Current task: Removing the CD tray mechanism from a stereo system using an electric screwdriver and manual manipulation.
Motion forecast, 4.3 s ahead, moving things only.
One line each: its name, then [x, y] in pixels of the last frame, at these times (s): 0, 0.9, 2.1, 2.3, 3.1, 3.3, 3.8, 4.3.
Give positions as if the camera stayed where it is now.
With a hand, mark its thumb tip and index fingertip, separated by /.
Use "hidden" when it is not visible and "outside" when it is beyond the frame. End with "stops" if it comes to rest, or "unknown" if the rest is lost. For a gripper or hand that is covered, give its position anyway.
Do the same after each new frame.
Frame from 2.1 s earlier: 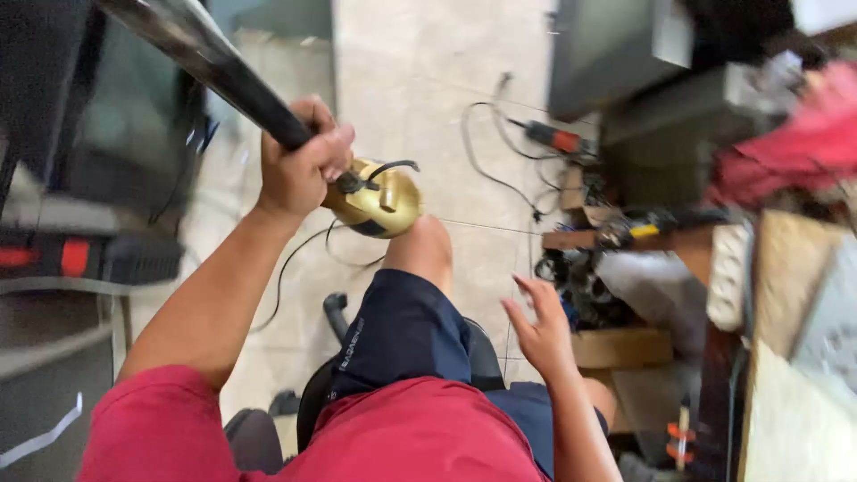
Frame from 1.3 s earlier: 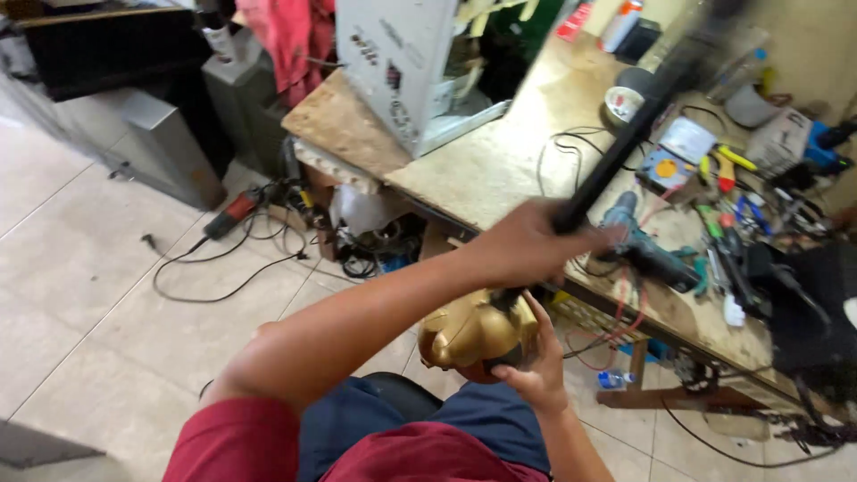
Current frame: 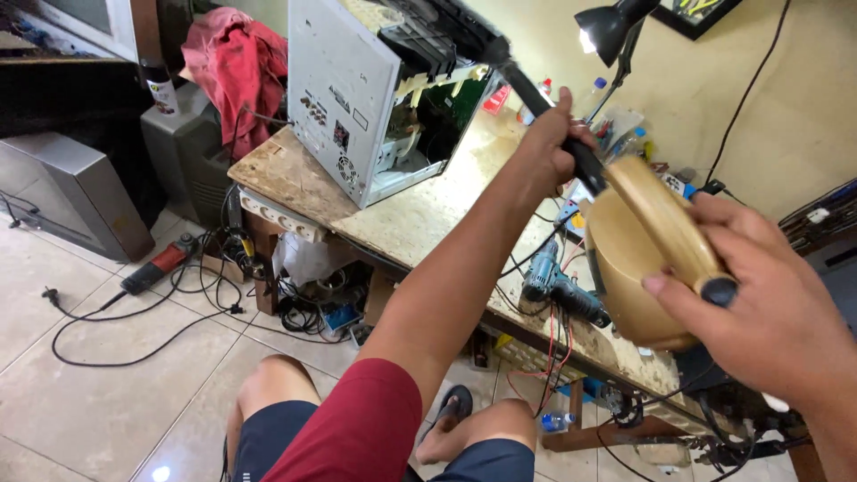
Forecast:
gold handheld vacuum blower with black nozzle: [636, 234] [611, 189] [643, 304] [681, 257] [693, 267] [653, 331] [311, 255] outside
left hand: [569, 83]/[576, 113] [518, 46]/[526, 80] [549, 158]/[560, 168] [563, 81]/[572, 113] [600, 102]/[607, 124] [597, 96]/[589, 141] unknown
right hand: [654, 285]/[674, 249] [636, 237]/[647, 189] [674, 360]/[684, 326] [733, 335]/[742, 296] [731, 337]/[745, 296] [660, 437]/[695, 393] [325, 419]/[320, 337] [244, 458]/[208, 424]

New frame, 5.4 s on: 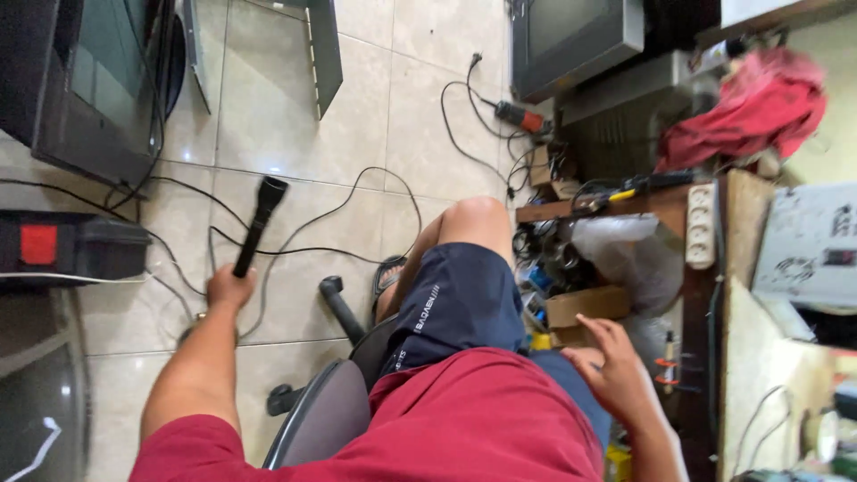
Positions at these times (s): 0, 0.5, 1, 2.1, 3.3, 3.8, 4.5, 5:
gold handheld vacuum blower with black nozzle: [245, 261] [224, 306] [218, 300] hidden hidden hidden hidden hidden
left hand: [255, 267]/[244, 274] [220, 245]/[204, 251] [169, 230]/[147, 239] [318, 136]/[290, 151] [621, 272]/[605, 258] [636, 240]/[618, 231] [615, 242]/[604, 231] [612, 248]/[599, 236]
right hand: [568, 354]/[578, 316] [560, 355]/[569, 324] [561, 372]/[571, 341] [595, 393]/[609, 377] [579, 352]/[555, 340] [580, 340]/[567, 330] [579, 340]/[567, 336] [579, 343]/[569, 337]

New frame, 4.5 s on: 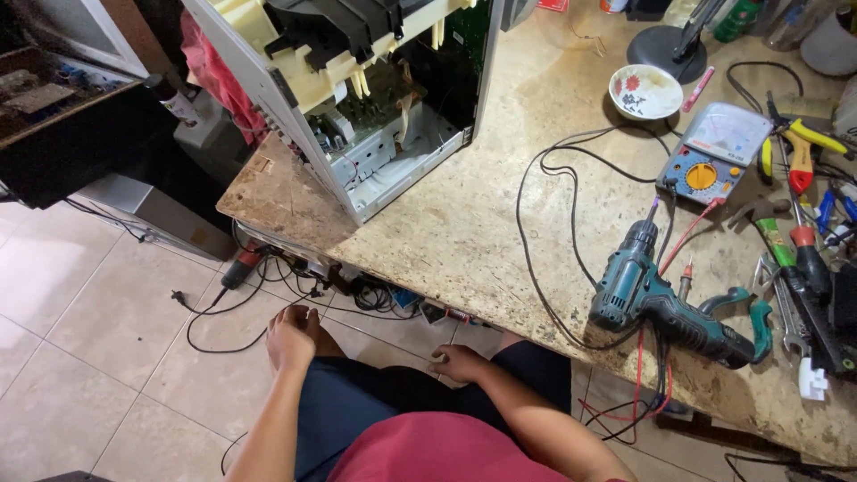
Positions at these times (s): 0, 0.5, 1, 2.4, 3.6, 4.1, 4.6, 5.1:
open silver stereo system: [362, 100] [362, 100] [362, 100] [362, 100] [362, 100] [401, 51] [400, 52] [365, 84]
black and cream CD tray mechanism: [337, 29] [337, 29] [337, 29] [337, 29] [337, 29] outside outside outside
left hand: [316, 311]/[307, 314] [326, 311]/[316, 312] [326, 312]/[317, 313] [325, 312]/[319, 314] [275, 248]/[270, 245] [283, 97]/[256, 18] [244, 97]/[249, 21] [263, 82]/[258, 34]
right hand: [427, 365]/[433, 356] [431, 365]/[434, 356] [430, 366]/[433, 356] [431, 365]/[435, 357] [399, 339]/[389, 321] [330, 72]/[330, 90] [324, 85]/[329, 98] [314, 87]/[299, 88]

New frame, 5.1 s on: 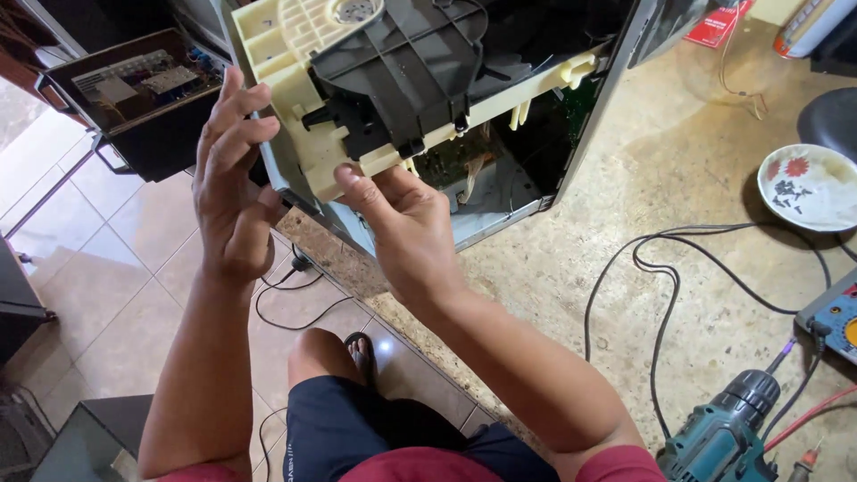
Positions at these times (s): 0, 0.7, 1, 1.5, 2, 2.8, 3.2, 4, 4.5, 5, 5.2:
open silver stereo system: [435, 127] [448, 98] [450, 96] [452, 101] [461, 102] [454, 107] [447, 100] [436, 96] [413, 108] [414, 121] [416, 121]
black and cream CD tray mechanism: [408, 70] [416, 43] [416, 39] [417, 41] [434, 37] [431, 40] [427, 35] [418, 42] [395, 50] [405, 103] [411, 112]
left hand: [274, 182]/[275, 127] outside outside outside outside outside outside outside outside [321, 4]/[288, 34] [318, 23]/[285, 65]
right hand: [343, 176]/[333, 165] [346, 179]/[338, 180] [356, 180]/[351, 160] [357, 181]/[348, 162] [605, 45]/[672, 2] [619, 8]/outside [621, 3]/[634, 24] [608, 111]/[613, 101] [577, 110]/[609, 83] [580, 141]/[623, 119] [465, 228]/[470, 207]

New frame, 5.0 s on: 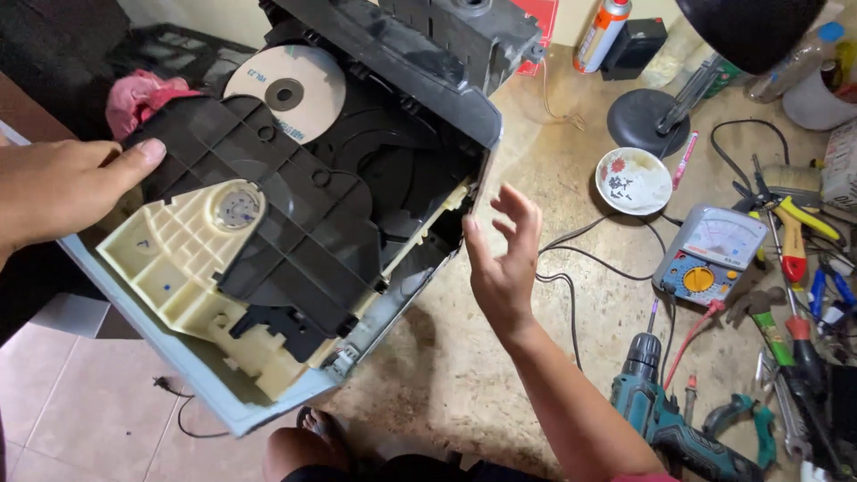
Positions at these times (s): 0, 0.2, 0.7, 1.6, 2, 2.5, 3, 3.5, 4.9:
open silver stereo system: [301, 214] [302, 216] [314, 211] [445, 263] [381, 258] [366, 261] [355, 252] [351, 248] [374, 255]
black and cream CD tray mechanism: [288, 208] [301, 223] [310, 219] [470, 282] [397, 277] [374, 281] [358, 274] [353, 274] [378, 275]
left hand: [161, 150]/[128, 178] [165, 167]/[140, 217] [172, 209]/[195, 233] [174, 245]/[219, 239] [205, 195]/[240, 197] [207, 160]/[205, 184] [183, 142]/[202, 131] [195, 138]/[200, 132] [187, 149]/[197, 148]
right hand: [466, 229]/[491, 200] [400, 342]/[395, 313] [342, 382]/[340, 376] [583, 373]/[554, 400] [603, 384]/[563, 392] [568, 392]/[555, 378] [514, 394]/[506, 379] [502, 398]/[495, 374] [506, 394]/[498, 368]

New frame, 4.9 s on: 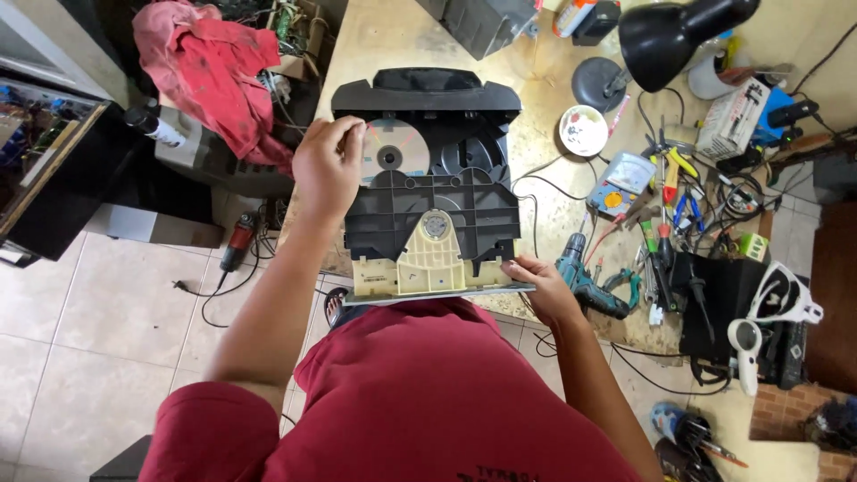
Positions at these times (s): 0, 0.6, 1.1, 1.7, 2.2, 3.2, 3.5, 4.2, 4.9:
left hand: [357, 126]/[357, 123] [322, 212]/[318, 207] [319, 173]/[316, 175] [406, 75]/[387, 67] [395, 64]/[381, 73] [467, 125]/[443, 71] [461, 123]/[437, 71] [456, 127]/[436, 74] [450, 132]/[429, 81]
right hand: [511, 270]/[505, 256] [518, 268]/[511, 262] [517, 269]/[510, 260] [509, 274]/[506, 275] [505, 272]/[502, 280] [496, 272]/[483, 271] [498, 272]/[488, 281] [496, 274]/[484, 279] [492, 279]/[480, 259]

